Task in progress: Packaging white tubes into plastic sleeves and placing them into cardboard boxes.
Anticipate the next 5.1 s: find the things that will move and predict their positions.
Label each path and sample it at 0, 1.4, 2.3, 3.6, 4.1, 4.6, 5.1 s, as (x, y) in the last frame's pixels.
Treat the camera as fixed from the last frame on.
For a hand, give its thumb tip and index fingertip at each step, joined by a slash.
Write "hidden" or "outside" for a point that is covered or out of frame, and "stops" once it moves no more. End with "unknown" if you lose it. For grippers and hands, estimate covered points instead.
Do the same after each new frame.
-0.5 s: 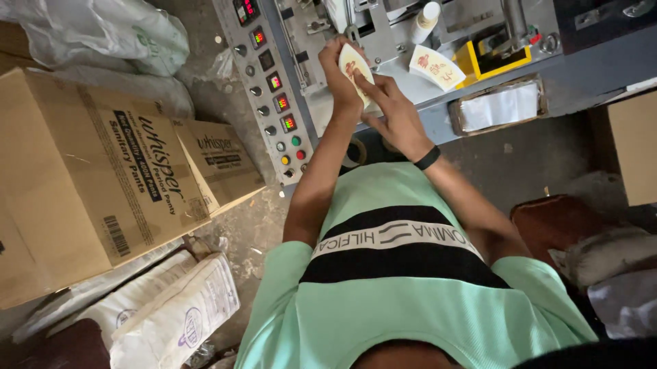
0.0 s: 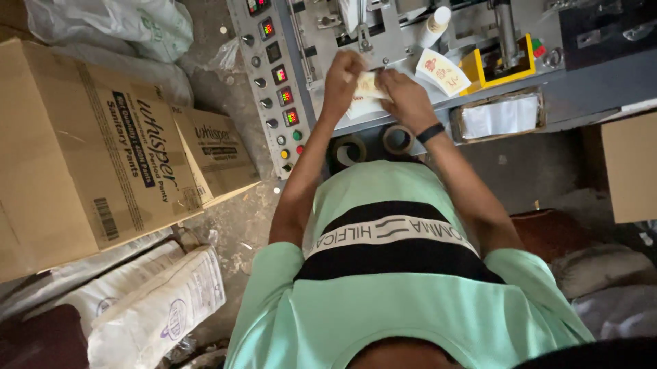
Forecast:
printed paper cup blanks: (442, 72) (364, 85) hidden hidden hidden hidden hidden
printed paper cup blanks: hidden (443, 74) (363, 81) hidden hidden hidden hidden
printed paper cup blanks: hidden hidden (454, 73) (374, 85) (364, 83) (375, 88) (390, 83)
printed paper cup blanks: hidden hidden hidden (447, 74) (447, 74) (437, 69) (363, 80)
left hand: (354, 66)/(362, 66) (347, 60)/(359, 64) (335, 48)/(354, 62) (358, 50)/(371, 57) (328, 49)/(350, 70) (365, 106)/(369, 76) (333, 46)/(357, 61)
right hand: (378, 103)/(378, 83) (378, 103)/(379, 77) (370, 121)/(367, 83) (377, 121)/(377, 83) (372, 101)/(375, 85) (445, 90)/(453, 69) (366, 123)/(364, 85)

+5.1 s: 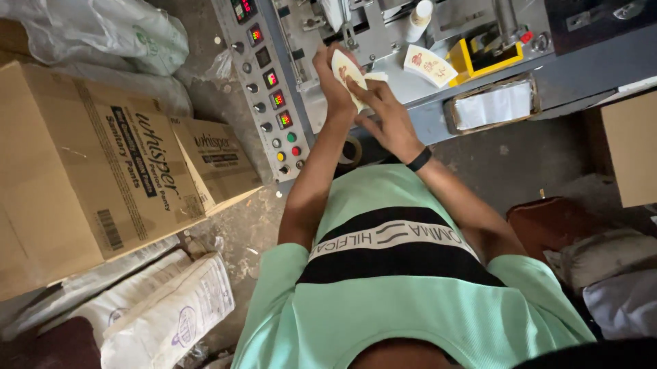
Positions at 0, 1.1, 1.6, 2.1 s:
printed paper cup blanks: (349, 77) (368, 83) hidden hidden
printed paper cup blanks: (430, 66) (431, 45) (341, 60) (365, 79)
left hand: (320, 46)/(345, 59) (372, 91)/(364, 60) (306, 31)/(340, 46) (357, 96)/(357, 79)
right hand: (358, 119)/(352, 82) (426, 81)/(434, 59) (360, 95)/(360, 85) (380, 89)/(381, 68)

